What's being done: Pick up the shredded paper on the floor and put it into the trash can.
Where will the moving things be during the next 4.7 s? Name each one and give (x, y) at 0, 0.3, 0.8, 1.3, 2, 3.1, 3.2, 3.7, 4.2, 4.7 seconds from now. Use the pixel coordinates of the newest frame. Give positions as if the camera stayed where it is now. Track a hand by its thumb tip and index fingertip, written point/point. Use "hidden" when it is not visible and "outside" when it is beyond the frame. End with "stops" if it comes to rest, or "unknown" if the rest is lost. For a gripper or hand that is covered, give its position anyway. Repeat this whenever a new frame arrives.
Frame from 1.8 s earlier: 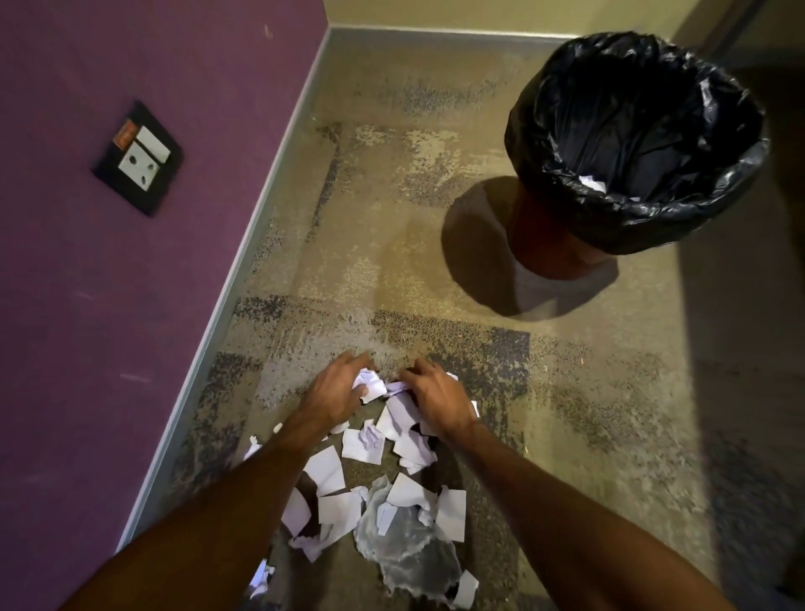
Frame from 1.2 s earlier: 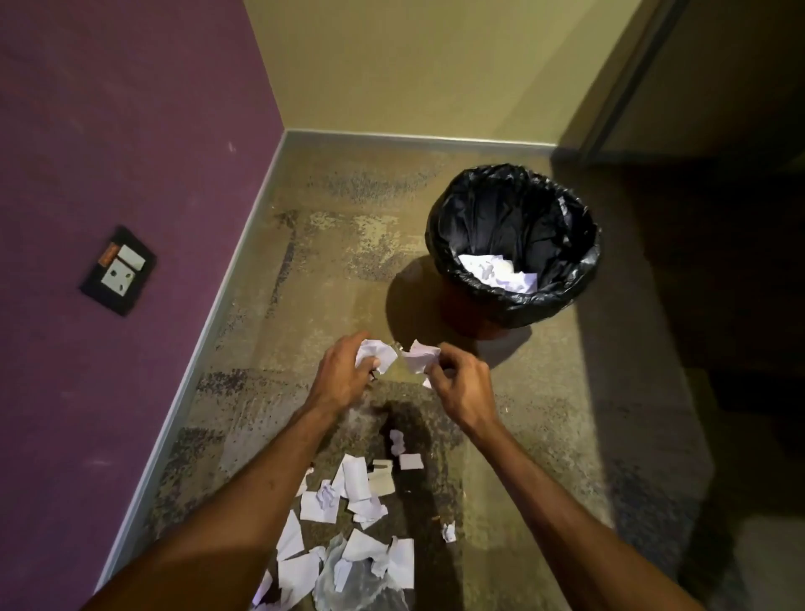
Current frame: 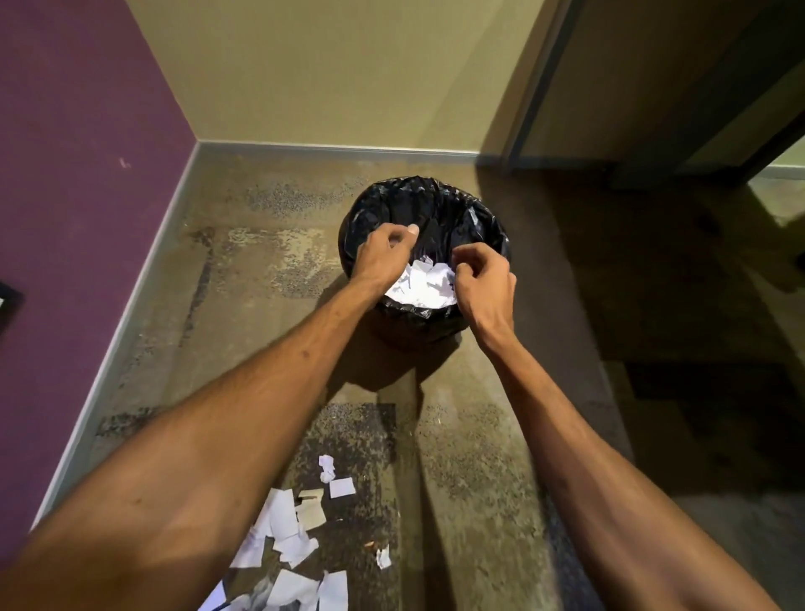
handful of white paper scraps: hidden hidden hidden (208, 514) (258, 523) (248, 535) (248, 523) (322, 360) (414, 244) hidden
handful of white paper scraps: (327, 469) (327, 469) (324, 472) (291, 510) (301, 506) (307, 518) (316, 507) (378, 357) (450, 235) hidden
left hand: (413, 226)/(408, 233) (370, 265)/(375, 256) (276, 462)/(271, 430) (271, 566)/(261, 498) (261, 568)/(259, 496) (242, 546)/(248, 526) (246, 534)/(248, 518) (331, 371)/(324, 354) (413, 266)/(413, 251) (415, 249)/(410, 234)
right hand: (468, 271)/(453, 254) (420, 323)/(404, 323) (312, 495)/(326, 452) (284, 573)/(291, 513) (275, 574)/(298, 489) (296, 524)/(299, 508) (303, 512)/(311, 502) (356, 354)/(365, 358) (421, 242)/(437, 245) (455, 244)/(456, 239)

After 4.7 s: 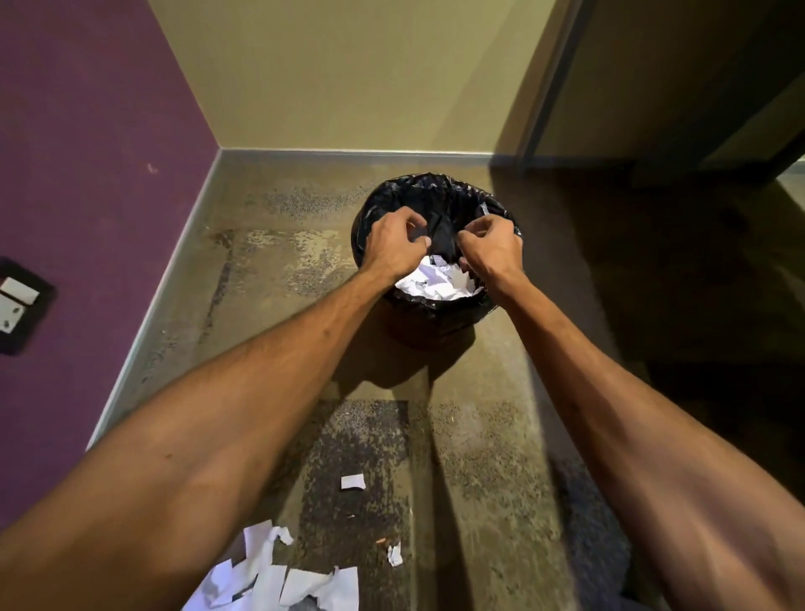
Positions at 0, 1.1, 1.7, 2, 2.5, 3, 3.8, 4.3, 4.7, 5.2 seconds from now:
translucent sheet bunched with paper scraps: (306, 597) (306, 597) (306, 597) outside (298, 602) (323, 493) (441, 256) (432, 281) stops
left hand: (426, 241)/(420, 226) (285, 543)/(285, 498) (302, 580)/(282, 537) outside/(287, 560) (265, 592)/(279, 558) (286, 473)/(291, 463) (407, 236)/(408, 224) (425, 236)/(415, 226) (393, 269)/(400, 247) (312, 434)/(322, 401)
right hand: (465, 236)/(467, 231) (359, 504)/(346, 472) (340, 586)/(369, 559) outside/(321, 571) (327, 600)/(309, 578) (360, 493)/(354, 489) (464, 244)/(470, 236) (453, 256)/(460, 235) (472, 273)/(457, 261) (382, 457)/(368, 456)

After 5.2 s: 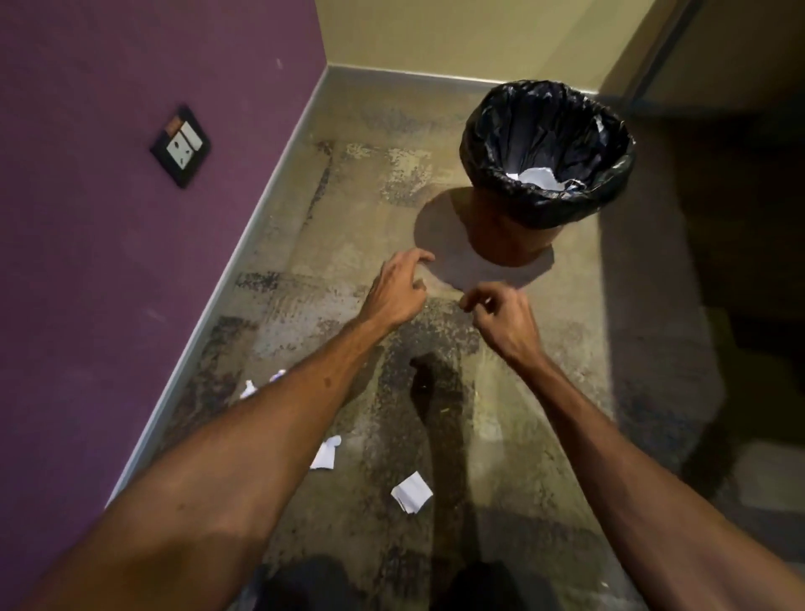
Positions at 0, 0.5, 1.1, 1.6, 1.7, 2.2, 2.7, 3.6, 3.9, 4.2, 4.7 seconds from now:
handful of white paper scraps: hidden (224, 414) (224, 414) (236, 408) (240, 406) (248, 364) (376, 174) hidden hidden hidden hidden
handful of white and lilac paper scraps: hidden (284, 403) (284, 403) (285, 403) (290, 404) (315, 367) (438, 198) (574, 130) hidden hidden hidden
left hand: (418, 285)/(430, 260) (319, 468)/(321, 436) (263, 414)/(256, 383) (274, 428)/(265, 382) (274, 420)/(269, 384) (264, 376)/(272, 367) (381, 213)/(386, 204) (551, 132)/(546, 129) (539, 134)/(537, 127) (484, 149)/(487, 123) (325, 298)/(320, 268)
right hand: (480, 311)/(466, 308) (400, 505)/(405, 465) (313, 404)/(307, 394) (293, 429)/(268, 382) (292, 423)/(273, 382) (312, 367)/(318, 363) (432, 198)/(449, 198) (566, 134)/(570, 122) (573, 139)/(562, 142) (525, 160)/(515, 154) (361, 301)/(360, 286)

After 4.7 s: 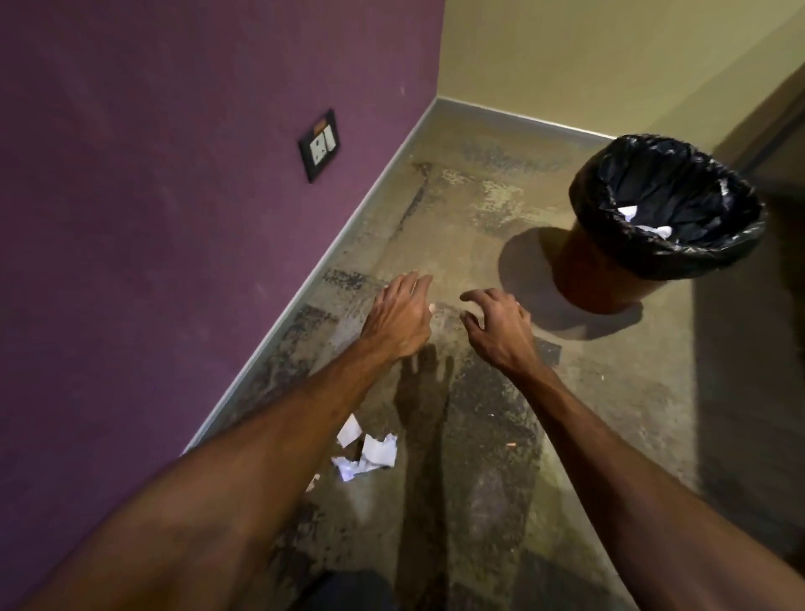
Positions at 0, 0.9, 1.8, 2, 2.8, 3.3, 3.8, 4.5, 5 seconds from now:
handful of white paper scraps: hidden (299, 434) (302, 413) (305, 416) (422, 280) (690, 148) hidden hidden hidden
handful of white paper scraps: (370, 451) (345, 438) (351, 406) (344, 408) (487, 288) (702, 175) hidden hidden hidden
small white paper scrap: hidden hidden hidden hidden (308, 367) hidden hidden hidden (310, 404)
small white paper scrap: hidden hidden hidden hidden (361, 411) (361, 411) (361, 411) (361, 411) (335, 422)
left hand: (430, 304)/(427, 275) (315, 475)/(278, 410) (303, 445)/(283, 412) (320, 457)/(290, 420) (411, 291)/(409, 279) (671, 161)/(660, 152) (688, 196)/(669, 170) (472, 254)/(479, 223) (326, 422)/(317, 375)
right hand: (463, 314)/(462, 300) (318, 476)/(347, 404) (338, 416)/(352, 416) (338, 422)/(345, 420) (491, 296)/(493, 300) (708, 185)/(718, 183) (706, 191)/(701, 189) (532, 251)/(518, 239) (337, 429)/(348, 412)

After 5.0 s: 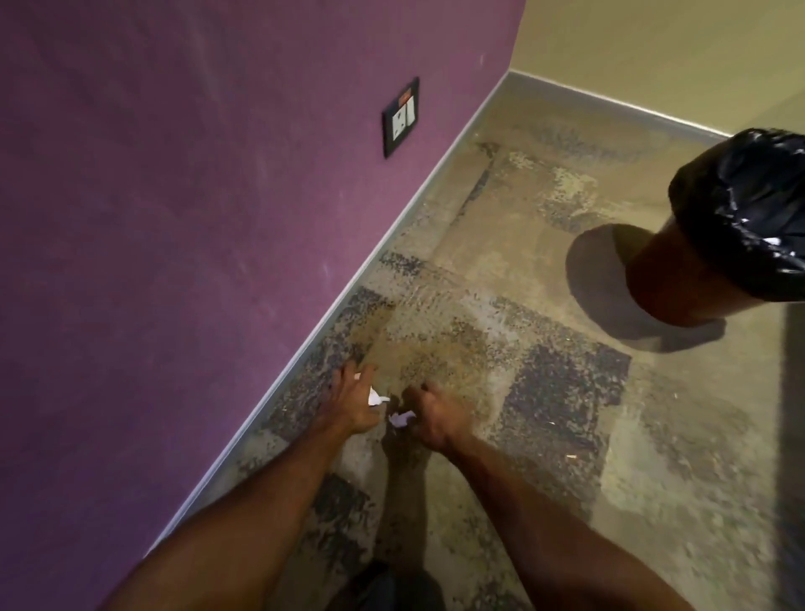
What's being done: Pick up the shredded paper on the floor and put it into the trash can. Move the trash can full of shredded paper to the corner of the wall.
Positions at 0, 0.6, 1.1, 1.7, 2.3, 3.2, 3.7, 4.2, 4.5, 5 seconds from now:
small white paper scrap: (376, 397) (394, 384) (562, 357) outside outside hidden hidden hidden hidden hidden
small white paper scrap: (401, 418) (415, 425) (578, 377) outside outside hidden hidden hidden hidden hidden
left hand: (382, 412)/(374, 363) (390, 397)/(388, 369) (514, 353)/(515, 359) (792, 226)/(782, 235) (795, 173)/(782, 176) outside/(795, 163) (767, 171)/(747, 121) (715, 185)/(691, 163) (715, 178)/(695, 159) (731, 58)/(690, 55)
right hand: (396, 423)/(406, 405) (409, 423)/(405, 418) (559, 388)/(556, 385) outside outside outside outside outside outside outside

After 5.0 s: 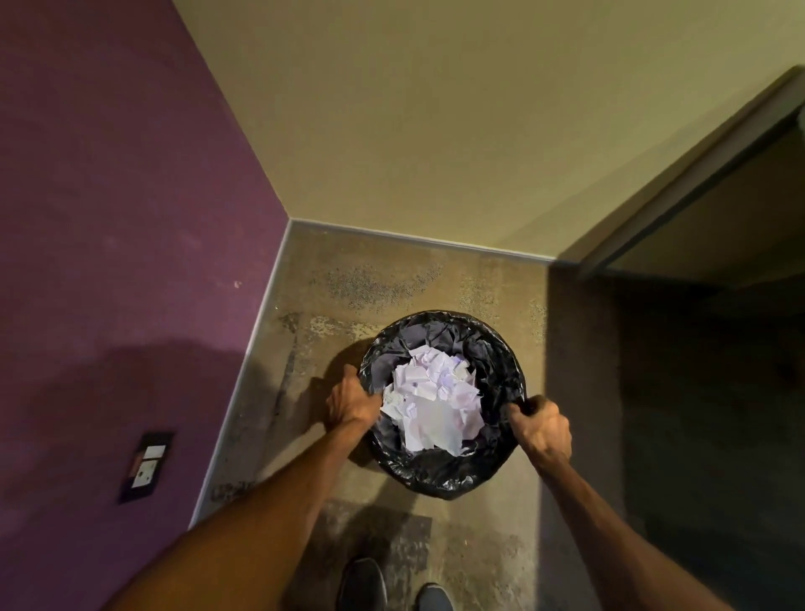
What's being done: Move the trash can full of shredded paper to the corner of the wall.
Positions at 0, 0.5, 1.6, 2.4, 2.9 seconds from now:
red trash can with black liner: (441, 403) (369, 297) (315, 237) stops
left hand: (379, 391)/(356, 377) (306, 300)/(285, 297) (266, 251)/(248, 249) stops
right hand: (512, 403)/(522, 408) (430, 288)/(440, 289) (365, 221)/(365, 211) (358, 221)/(359, 211) (352, 227)/(361, 215)

